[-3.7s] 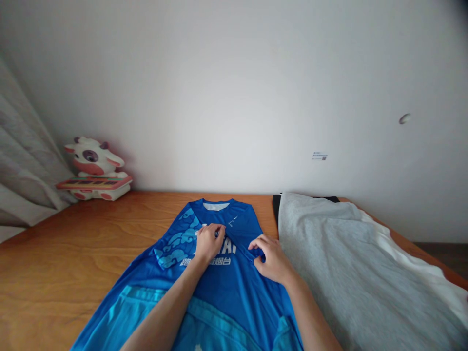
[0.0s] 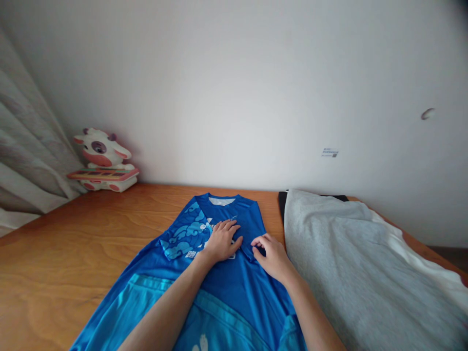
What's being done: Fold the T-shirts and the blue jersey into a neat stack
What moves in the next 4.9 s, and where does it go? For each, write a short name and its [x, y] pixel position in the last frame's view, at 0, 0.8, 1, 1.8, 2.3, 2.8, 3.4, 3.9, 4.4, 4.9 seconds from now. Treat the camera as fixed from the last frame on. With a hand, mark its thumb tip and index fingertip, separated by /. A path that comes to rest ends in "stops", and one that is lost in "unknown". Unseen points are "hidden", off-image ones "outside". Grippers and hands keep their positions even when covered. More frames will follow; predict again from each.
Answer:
blue jersey: [215, 277] [215, 278] [215, 278] [212, 278] [210, 278] [212, 271] [213, 265] stops
left hand: [241, 237]/[241, 227] [241, 238]/[241, 227] [242, 238]/[241, 227] [239, 234]/[229, 219] [240, 231]/[230, 217] [239, 225]/[231, 212] [236, 219]/[230, 209] unknown
right hand: [256, 248]/[252, 246] [256, 248]/[252, 246] [256, 248]/[252, 246] [255, 246]/[251, 246] [250, 236]/[250, 228] [245, 230]/[245, 221] [246, 226]/[247, 217] [250, 230]/[250, 220] [256, 241]/[251, 234] [257, 242]/[251, 238]

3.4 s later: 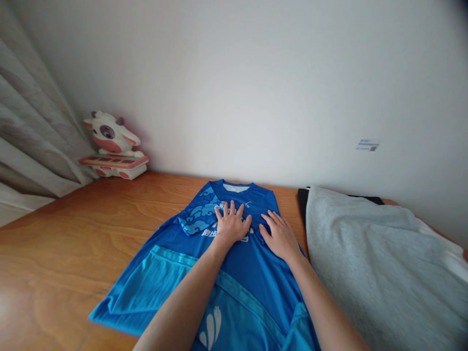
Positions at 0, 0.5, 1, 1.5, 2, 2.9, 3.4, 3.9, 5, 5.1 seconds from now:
blue jersey: [223, 265] [224, 266] [223, 266] [225, 264] [225, 265] [218, 257] [221, 253] [222, 257] stops
right hand: [261, 226]/[262, 215] [266, 231]/[265, 219] [273, 244]/[267, 236] [275, 246]/[268, 240] [277, 247]/[269, 244] [267, 280]/[275, 280] unknown

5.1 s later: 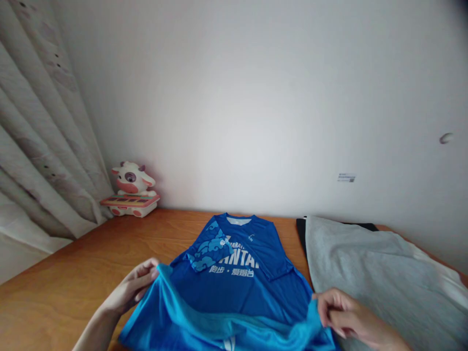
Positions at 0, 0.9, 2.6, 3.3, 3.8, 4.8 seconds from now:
blue jersey: [233, 291] [239, 271] [228, 327] [229, 323] [229, 318] [233, 303]
left hand: [158, 271]/[157, 270] [178, 269]/[169, 280] [132, 326]/[129, 329] [167, 258]/[161, 257] [164, 271]/[171, 269] [181, 241]/[183, 228]
right hand: [319, 313]/[320, 317] [304, 300]/[308, 300] outside/[338, 344] [301, 280]/[304, 281] [306, 288]/[301, 287] [299, 253]/[292, 242]

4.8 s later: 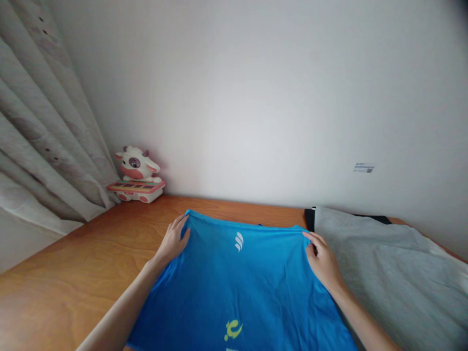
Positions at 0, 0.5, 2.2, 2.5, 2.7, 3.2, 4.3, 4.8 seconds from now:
blue jersey: [240, 288] [240, 285] [240, 285] [240, 281] [241, 279] [239, 301] stops
left hand: [188, 227]/[189, 215] [218, 234]/[221, 222] [152, 330]/[173, 314] unknown
right hand: [308, 243]/[301, 232] [287, 236]/[287, 230] outside/[310, 338] unknown

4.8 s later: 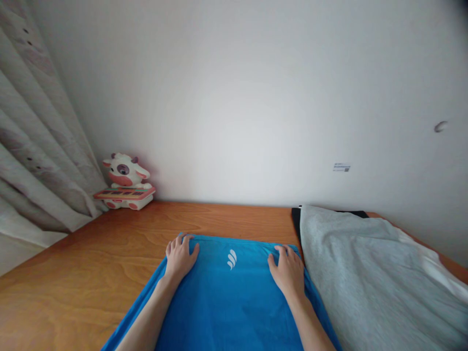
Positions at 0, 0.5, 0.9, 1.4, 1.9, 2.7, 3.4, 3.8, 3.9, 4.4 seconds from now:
blue jersey: [230, 297] [229, 298] [227, 297] [231, 302] [241, 298] [386, 282] stops
left hand: [195, 243]/[193, 238] [202, 245]/[191, 243] [204, 252]/[193, 246] [198, 259]/[195, 262] [213, 242]/[211, 242] [355, 310]/[370, 300] [219, 265]/[222, 257] [217, 267]/[217, 251] stops
right hand: [274, 254]/[276, 248] [272, 251]/[283, 250] [264, 262]/[277, 255] [281, 282]/[282, 276] [297, 292]/[293, 287] [432, 330]/[434, 311] [313, 305]/[310, 304] [245, 267]/[250, 252] [246, 270]/[249, 256] [249, 276]/[249, 261]

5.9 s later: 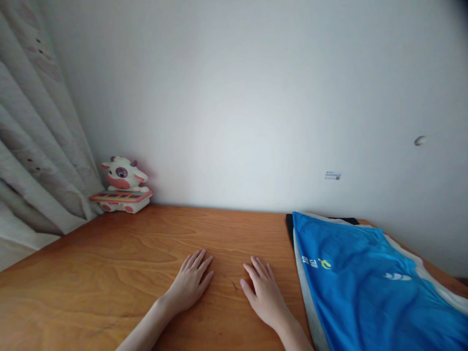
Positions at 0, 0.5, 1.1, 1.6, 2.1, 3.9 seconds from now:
blue jersey: [367, 283] [367, 283] [367, 283] [367, 283] [367, 283] [302, 295]
left hand: [211, 273]/[212, 258] [211, 273]/[212, 258] [211, 273]/[212, 258] [211, 273]/[212, 258] [211, 273]/[212, 258] [225, 296]/[239, 293]
right hand: [243, 280]/[244, 266] [243, 280]/[243, 266] [242, 280]/[243, 266] [243, 280]/[243, 266] [242, 275]/[244, 264] [220, 329]/[224, 307]

